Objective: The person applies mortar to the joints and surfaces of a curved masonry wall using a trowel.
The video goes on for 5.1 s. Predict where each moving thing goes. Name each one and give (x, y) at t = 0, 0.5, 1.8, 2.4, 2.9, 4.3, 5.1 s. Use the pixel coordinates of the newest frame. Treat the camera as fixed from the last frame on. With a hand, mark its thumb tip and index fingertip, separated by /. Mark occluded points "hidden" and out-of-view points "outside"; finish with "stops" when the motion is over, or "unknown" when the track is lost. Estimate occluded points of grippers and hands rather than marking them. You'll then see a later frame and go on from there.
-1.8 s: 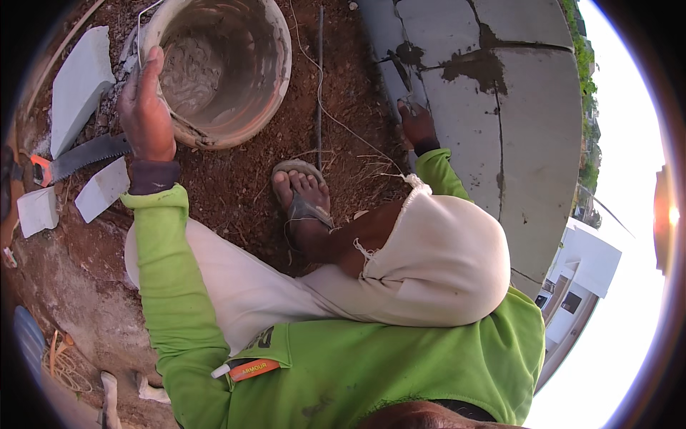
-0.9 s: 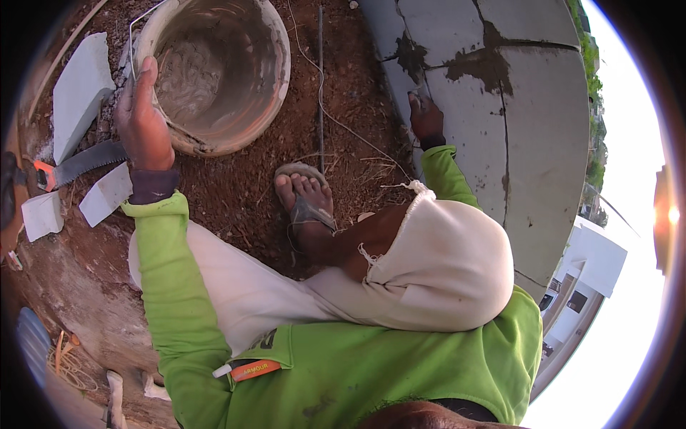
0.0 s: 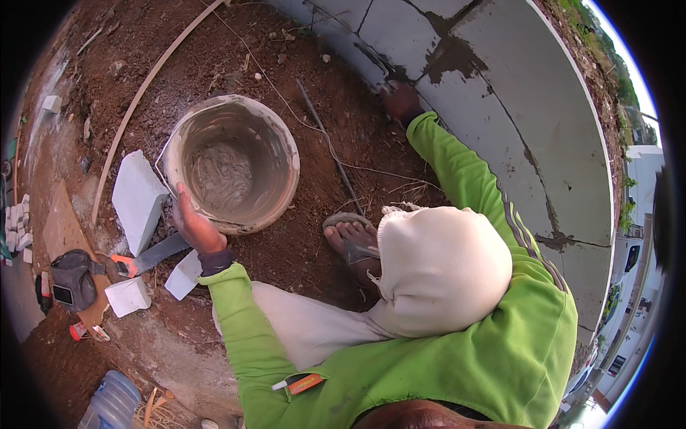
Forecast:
mortar bucket with wire handle: (230, 164) (229, 170) (242, 181) (234, 168) (240, 166) (230, 169) (231, 170)
masonry trowel: (378, 66) (395, 115) (286, 195) (263, 159) (240, 135) (413, 98) (407, 97)
left hand: (178, 191)/(181, 179) (175, 199)/(177, 186) (180, 204)/(188, 185) (182, 207)/(185, 189) (197, 192)/(212, 194) (174, 204)/(180, 192) (178, 199)/(182, 189)
right hand: (379, 89)/(388, 84) (400, 129)/(407, 125) (331, 188)/(325, 179) (309, 182)/(298, 170) (286, 124)/(280, 114) (410, 117)/(418, 124) (408, 113)/(414, 108)

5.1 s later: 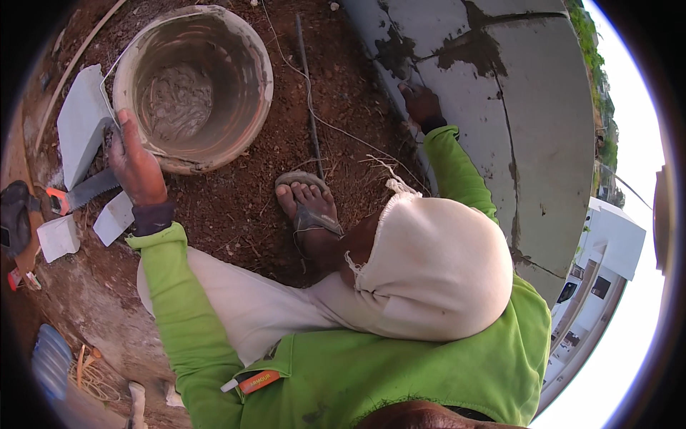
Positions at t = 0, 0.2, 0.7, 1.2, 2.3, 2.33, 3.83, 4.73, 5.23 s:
mortar bucket with wire handle: (193, 90) (191, 93) (192, 90) (201, 88) (188, 93) (185, 96) (198, 79) (201, 99) (204, 99)
masonry trowel: (405, 73) (415, 77) (389, 80) (396, 83) (408, 105) (401, 95) (428, 100) (257, 65) (222, 129)
left hand: (121, 114)/(131, 104) (117, 125)/(126, 115) (118, 116)/(131, 107) (136, 102)/(146, 97) (123, 122)/(131, 113) (121, 124)/(129, 115) (146, 105)/(137, 97) (142, 117)/(153, 100) (140, 116)/(155, 105)
right hand: (401, 88)/(407, 86) (402, 97)/(412, 95) (394, 94)/(404, 92) (397, 101)/(409, 97) (407, 124)/(419, 122) (403, 120)/(414, 119) (429, 123)/(437, 121) (303, 63)/(293, 45) (274, 122)/(268, 109)

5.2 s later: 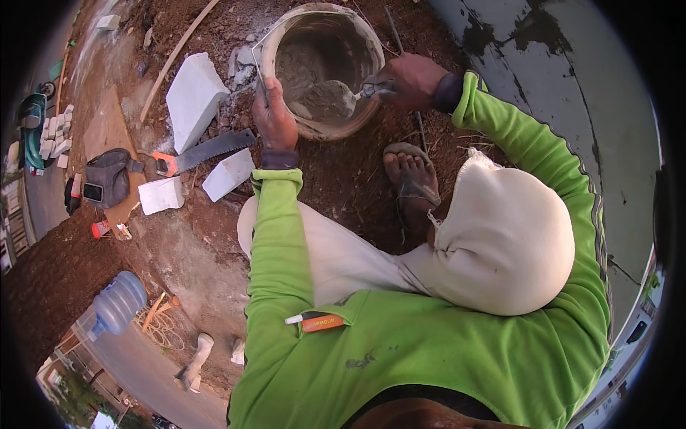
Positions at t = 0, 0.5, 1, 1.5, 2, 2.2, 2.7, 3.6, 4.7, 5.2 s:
mortar bucket with wire handle: (322, 71) (311, 70) (305, 71) (306, 70) (307, 69) (310, 65) (312, 64) (306, 67) stops
masonry trowel: (338, 99) (458, 72) (516, 90) (523, 86) (531, 87) (524, 96) (522, 100) (538, 140) (547, 118) (558, 126)
left hand: (267, 79)/(278, 74) (256, 97)/(245, 86) (244, 97)/(233, 86) (249, 97)/(237, 86) (251, 93)/(239, 80) (257, 87)/(245, 76) (252, 77)/(253, 73) (241, 80)/(245, 79) (237, 77)/(243, 79) (234, 77)/(239, 74)
right hand: (382, 94)/(377, 84) (476, 114)/(477, 126) (516, 112)/(518, 124) (523, 109)/(528, 112) (528, 116)/(533, 120) (529, 117)/(535, 130) (526, 130)/(536, 129) (544, 163)/(551, 165) (555, 149)/(560, 147) (554, 158)/(559, 161)

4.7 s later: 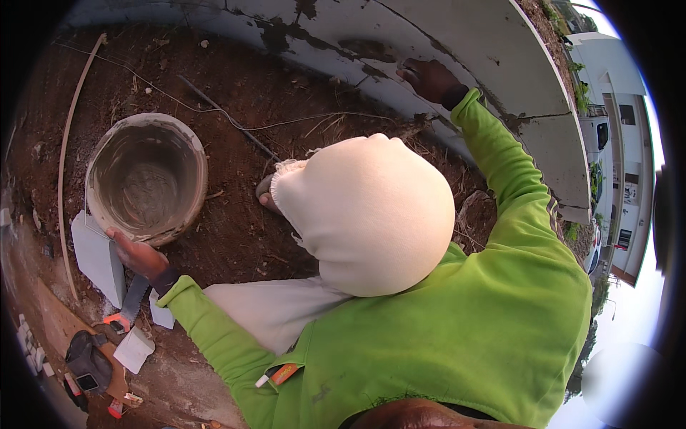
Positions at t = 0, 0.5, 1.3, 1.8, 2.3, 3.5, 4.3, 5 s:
mortar bucket with wire handle: (147, 179) (145, 179) (141, 176) (120, 188) (139, 176) (148, 178) (136, 177) (151, 177)
masonry trowel: (376, 54) (390, 52) (207, 148) (218, 137) (228, 158) (226, 120) (226, 98) (190, 112)
left hand: (107, 230)/(116, 223) (106, 232)/(110, 222) (106, 224)/(102, 218) (94, 241)/(95, 240) (106, 229)/(112, 215) (108, 219)/(112, 202) (104, 226)/(106, 206) (111, 204)/(116, 189)
right hand: (401, 74)/(406, 67) (405, 82)/(414, 79) (264, 159)/(257, 142) (271, 155)/(265, 137) (279, 146)/(268, 130) (271, 112)/(248, 104) (271, 98)/(256, 88) (239, 81)/(208, 84)

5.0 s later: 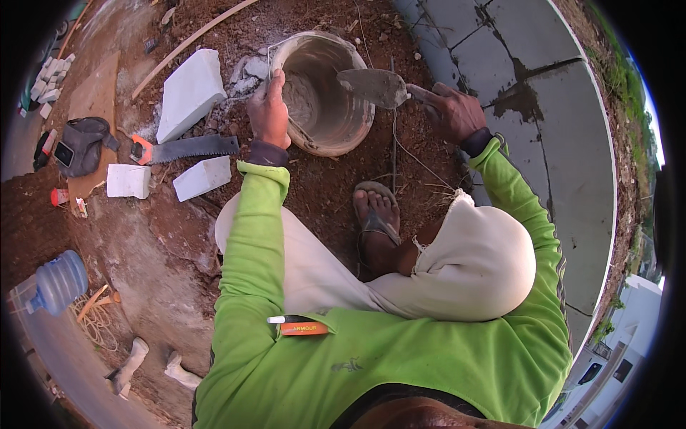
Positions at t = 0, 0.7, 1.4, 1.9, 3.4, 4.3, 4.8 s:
mortar bucket with wire handle: (320, 93) (318, 94) (338, 92) (320, 94) (329, 117) (320, 125) (328, 119)
masonry trowel: (385, 89) (411, 72) (372, 5) (393, 68) (394, 59) (384, 70) (403, 106)
left hand: (278, 73)/(285, 69) (289, 74)/(272, 52) (347, 107)/(336, 91) (289, 98)/(275, 69) (294, 106)/(296, 73) (274, 117)/(286, 78) (290, 106)/(298, 72)
right hand: (432, 108)/(414, 87) (424, 103)/(415, 96) (359, 31)/(372, 24) (425, 90)/(430, 77) (432, 62)/(415, 42) (419, 65)/(402, 48) (437, 110)/(434, 93)

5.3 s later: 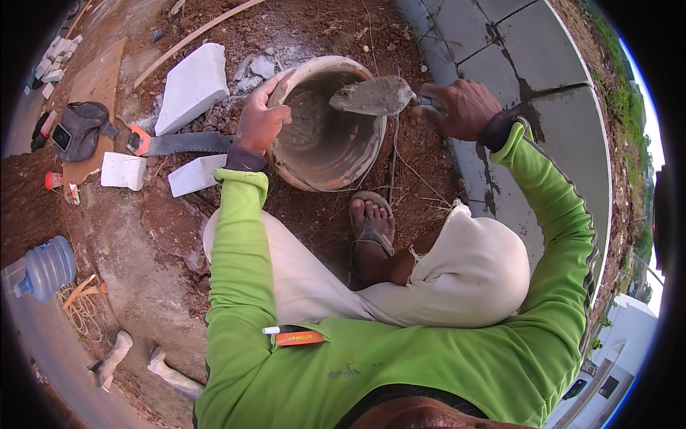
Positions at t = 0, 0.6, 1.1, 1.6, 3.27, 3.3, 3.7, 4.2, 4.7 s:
mortar bucket with wire handle: (326, 124) (341, 122) (348, 123) (345, 125) (345, 126) (346, 124) (345, 124) (344, 123) (333, 123)
masonry trowel: (384, 97) (399, 131) (378, 117) (405, 121) (372, 175) (375, 178) (374, 103) (369, 123) (335, 88)
left hand: (288, 109)/(296, 75) (314, 90)/(314, 80) (319, 95)/(315, 83) (326, 96)/(321, 82) (326, 98)/(323, 85) (326, 99)/(322, 85) (318, 96)/(317, 86) (317, 97)/(317, 88) (288, 93)/(292, 87)
right hand: (422, 111)/(423, 89) (413, 129)/(405, 149) (407, 143)/(400, 121) (432, 144)/(435, 132) (402, 184)/(402, 195) (401, 183)/(400, 199) (417, 138)/(408, 119) (390, 151)/(397, 149) (356, 108)/(362, 114)

